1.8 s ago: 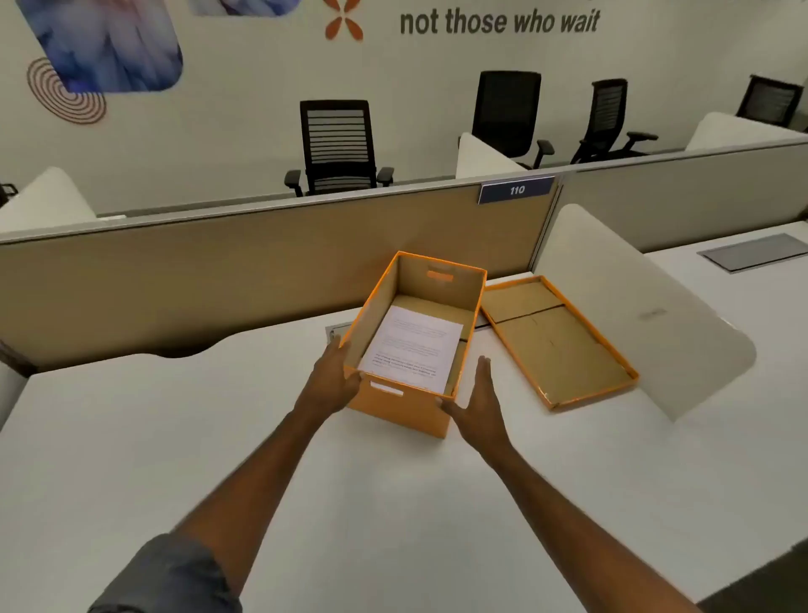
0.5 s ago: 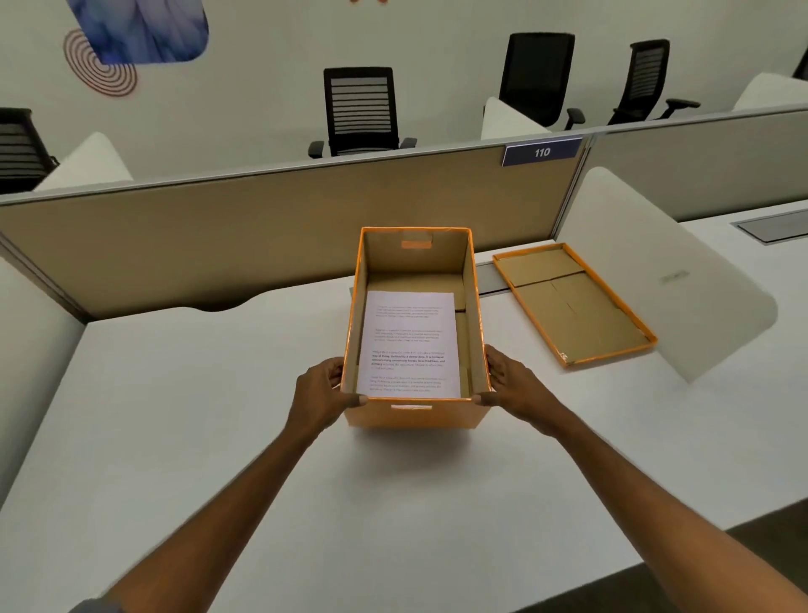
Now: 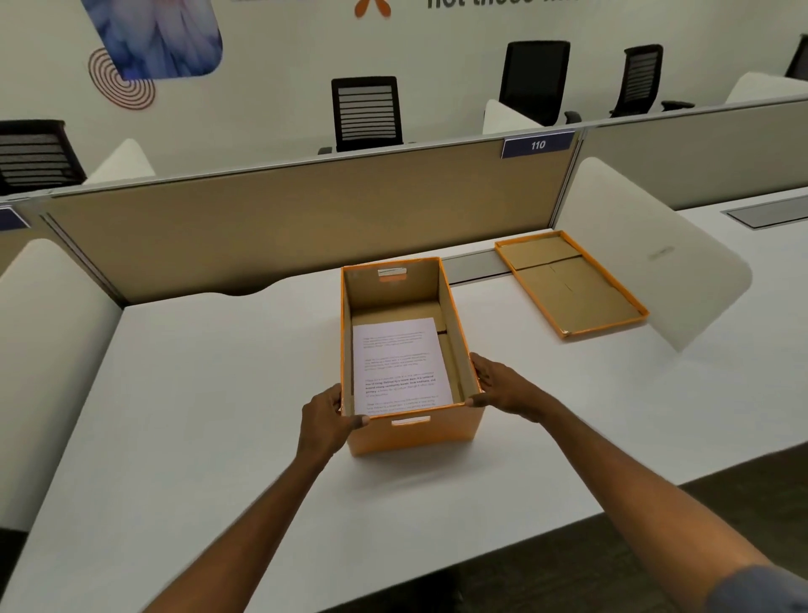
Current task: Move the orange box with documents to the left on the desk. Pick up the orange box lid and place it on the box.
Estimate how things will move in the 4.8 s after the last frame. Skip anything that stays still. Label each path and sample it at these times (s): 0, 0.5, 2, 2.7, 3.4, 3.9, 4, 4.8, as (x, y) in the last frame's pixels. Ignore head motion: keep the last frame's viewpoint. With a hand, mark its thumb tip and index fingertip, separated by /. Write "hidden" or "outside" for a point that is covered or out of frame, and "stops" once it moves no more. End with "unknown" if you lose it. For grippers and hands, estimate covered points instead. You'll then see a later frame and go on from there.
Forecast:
orange box with documents: (407, 356) (401, 351) (378, 353) stops
orange box lid: (569, 283) (569, 283) (569, 283) (564, 302) (558, 304) (574, 296) (583, 288) (501, 233)
left hand: (370, 422)/(357, 396) (375, 406)/(345, 373) (610, 338)/(596, 317) (589, 368)/(570, 342) (550, 360)/(555, 349) (544, 355)/(543, 333) (551, 337)/(539, 308) (499, 256)/(477, 212)
right hand: (463, 405)/(458, 357) (470, 384)/(482, 338) (636, 327)/(643, 305) (632, 355)/(638, 334) (643, 338)/(631, 320) (676, 338)/(670, 325) (684, 336)/(676, 325) (535, 300)/(516, 309)

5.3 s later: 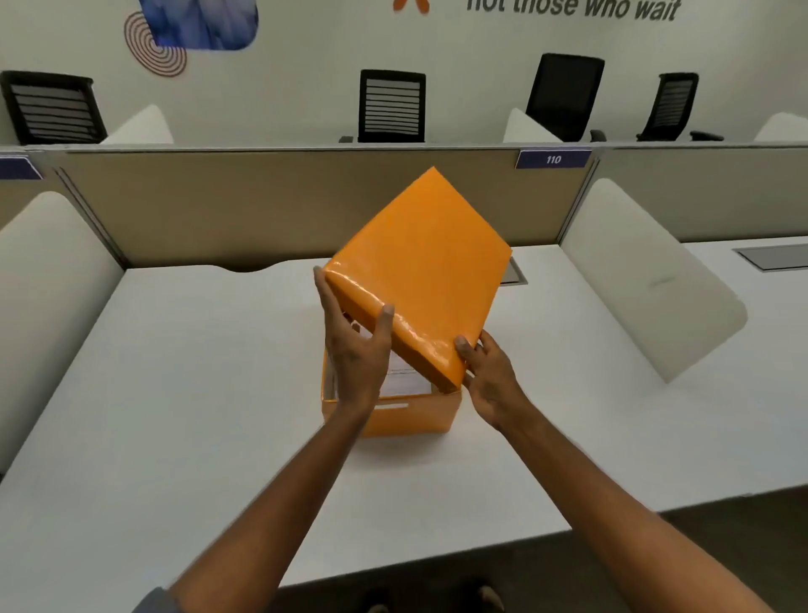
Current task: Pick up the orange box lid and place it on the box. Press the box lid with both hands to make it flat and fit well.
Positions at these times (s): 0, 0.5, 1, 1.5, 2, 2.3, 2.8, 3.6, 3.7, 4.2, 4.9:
orange box with documents: (394, 398) (394, 398) (394, 398) (394, 398) (394, 398) (394, 398) (394, 398) (394, 398) (394, 398) (394, 398) (394, 427)
orange box lid: (423, 272) (389, 313) (381, 320) (381, 321) (386, 322) (385, 329) (381, 340) (385, 308) (385, 311) (384, 317) (386, 327)
left hand: (383, 304)/(319, 274) (326, 378)/(314, 376) (320, 388)/(313, 392) (321, 388)/(307, 375) (360, 340)/(344, 324) (359, 295)/(351, 285) (368, 258)/(358, 254) (380, 352)/(364, 326) (382, 362)/(368, 334) (371, 357)/(357, 331) (340, 390)/(327, 384)
right hand: (458, 335)/(462, 324) (436, 349)/(444, 330) (436, 353)/(452, 337) (420, 355)/(433, 327) (391, 328)/(408, 303) (401, 279)/(418, 260) (402, 265)/(418, 251) (409, 363)/(419, 329) (410, 373)/(419, 338) (419, 366)/(438, 330) (446, 387)/(448, 385)

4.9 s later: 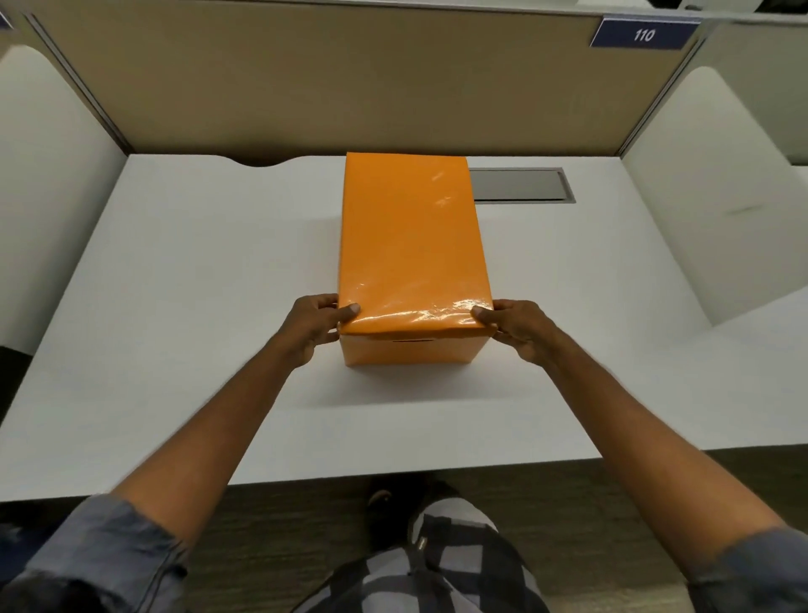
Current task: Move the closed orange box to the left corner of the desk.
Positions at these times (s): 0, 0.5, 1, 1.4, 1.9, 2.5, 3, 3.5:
orange box with documents: (413, 349) (420, 352) (424, 353) (407, 334) (284, 294) (148, 247) (128, 241) (121, 240)
orange box lid: (412, 240) (414, 242) (418, 243) (394, 216) (265, 172) (132, 134) (102, 138) (98, 135)
left hand: (358, 306)/(344, 298) (363, 318)/(334, 289) (373, 302)/(345, 271) (346, 283)/(315, 251) (202, 236)/(179, 206) (67, 190)/(59, 158) (65, 183)/(56, 163) (91, 184)/(87, 169)
right hand: (473, 312)/(476, 309) (475, 313)/(477, 298) (473, 295)/(477, 286) (456, 271)/(464, 256) (324, 230)/(342, 214) (180, 189)/(198, 181) (147, 188)/(164, 181) (113, 185)/(130, 162)

